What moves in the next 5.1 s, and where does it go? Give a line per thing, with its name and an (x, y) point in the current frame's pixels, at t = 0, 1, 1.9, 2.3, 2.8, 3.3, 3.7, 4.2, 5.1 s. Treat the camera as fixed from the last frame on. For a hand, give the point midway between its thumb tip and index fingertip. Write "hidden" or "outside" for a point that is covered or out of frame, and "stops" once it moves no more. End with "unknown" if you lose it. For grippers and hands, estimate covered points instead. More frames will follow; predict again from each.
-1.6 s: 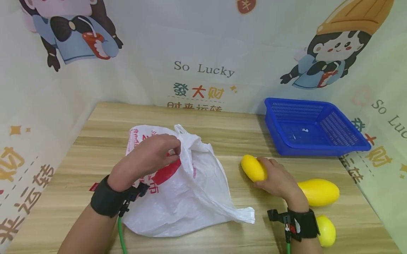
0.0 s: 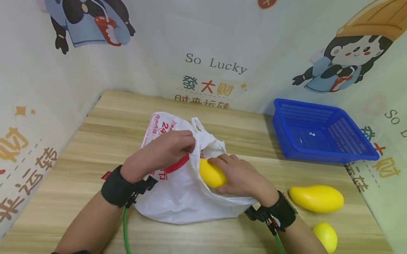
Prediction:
yellow mango: (214, 174) (201, 166) (210, 165) (216, 165) stops
yellow mango: (317, 198) (317, 198) (317, 198) (317, 198) (317, 198) (314, 191) (314, 192) (312, 191) (302, 183)
left hand: (187, 152) (185, 150) (189, 152) (191, 153) (195, 156) stops
right hand: (206, 171) (192, 164) (214, 163) (248, 161) (274, 171) (295, 183) (298, 184) (298, 185) (291, 178)

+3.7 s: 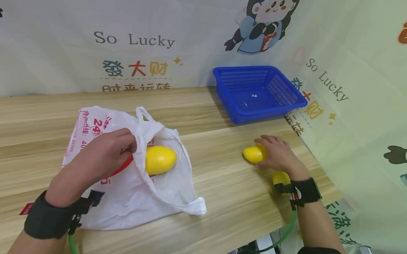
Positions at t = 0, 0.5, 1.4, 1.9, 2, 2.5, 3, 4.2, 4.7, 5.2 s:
white plastic bag with red print: (128, 174) (128, 173) (127, 173) (126, 171) (126, 172) (127, 171) (127, 171) (121, 169) stops
yellow mango: (261, 153) (260, 152) (250, 148) (225, 150) (218, 151) (189, 163) (174, 166) (155, 167) stops
left hand: (136, 153) (136, 153) (133, 153) (130, 151) (130, 151) (132, 152) (132, 152) (131, 150) stops
right hand: (248, 150) (248, 150) (240, 146) (217, 149) (211, 150) (185, 159) (172, 162) (150, 164) stops

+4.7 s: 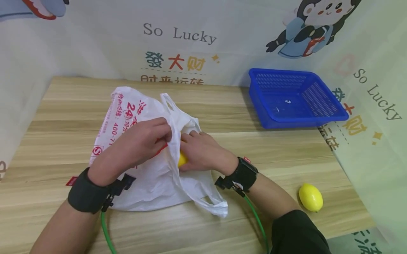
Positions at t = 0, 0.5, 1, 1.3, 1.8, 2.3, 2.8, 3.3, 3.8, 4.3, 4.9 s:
yellow lemon: (311, 198) (311, 198) (311, 198) (311, 198) (311, 198) (311, 198) (314, 196) (312, 194) (311, 192) (310, 191) (300, 186)
right hand: (175, 155) (177, 156) (203, 150) (237, 147) (268, 154) (289, 168) (293, 176) (291, 179) (291, 181) (292, 183) (284, 179)

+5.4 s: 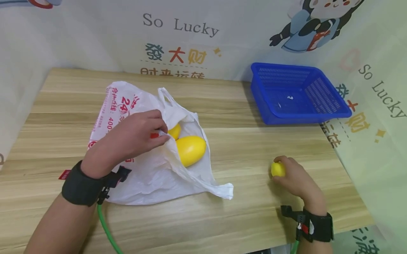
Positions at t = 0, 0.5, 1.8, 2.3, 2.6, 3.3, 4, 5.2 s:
white plastic bag with red print: (152, 150) (152, 150) (150, 150) (150, 150) (149, 149) (145, 148) (143, 148) (142, 149)
yellow lemon: (279, 171) (257, 159) (231, 152) (216, 153) (209, 154) (191, 154) (182, 156) (178, 156)
left hand: (165, 138) (164, 138) (164, 138) (164, 138) (164, 139) (164, 138) (164, 138) (155, 138)
right hand: (264, 167) (244, 156) (219, 151) (205, 154) (199, 154) (183, 155) (174, 154) (170, 153)

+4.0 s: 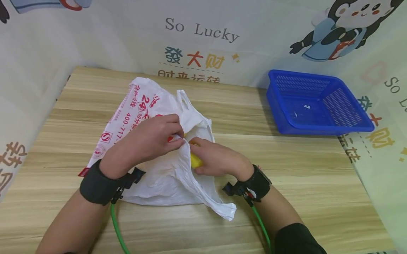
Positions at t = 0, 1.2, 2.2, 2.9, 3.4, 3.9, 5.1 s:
left hand: (179, 141) (171, 141) (174, 143) stops
right hand: (187, 157) (184, 156) (199, 127) (193, 105) (184, 97) (178, 97) (174, 107)

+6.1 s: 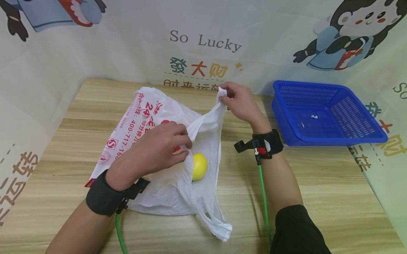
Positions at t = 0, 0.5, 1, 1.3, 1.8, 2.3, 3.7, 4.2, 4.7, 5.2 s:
white plastic bag with red print: (165, 155) (167, 151) (171, 149) (175, 145) (175, 142) (179, 144) (178, 147) (177, 142) (178, 136) (185, 133)
left hand: (185, 149) (187, 151) (196, 160) (209, 180) (220, 209) (223, 215) (217, 211) (221, 201) (214, 172) (197, 143)
right hand: (213, 96) (230, 94) (244, 95) (251, 94) (253, 95) (252, 94) (247, 95) (253, 95) (258, 93) (266, 95)

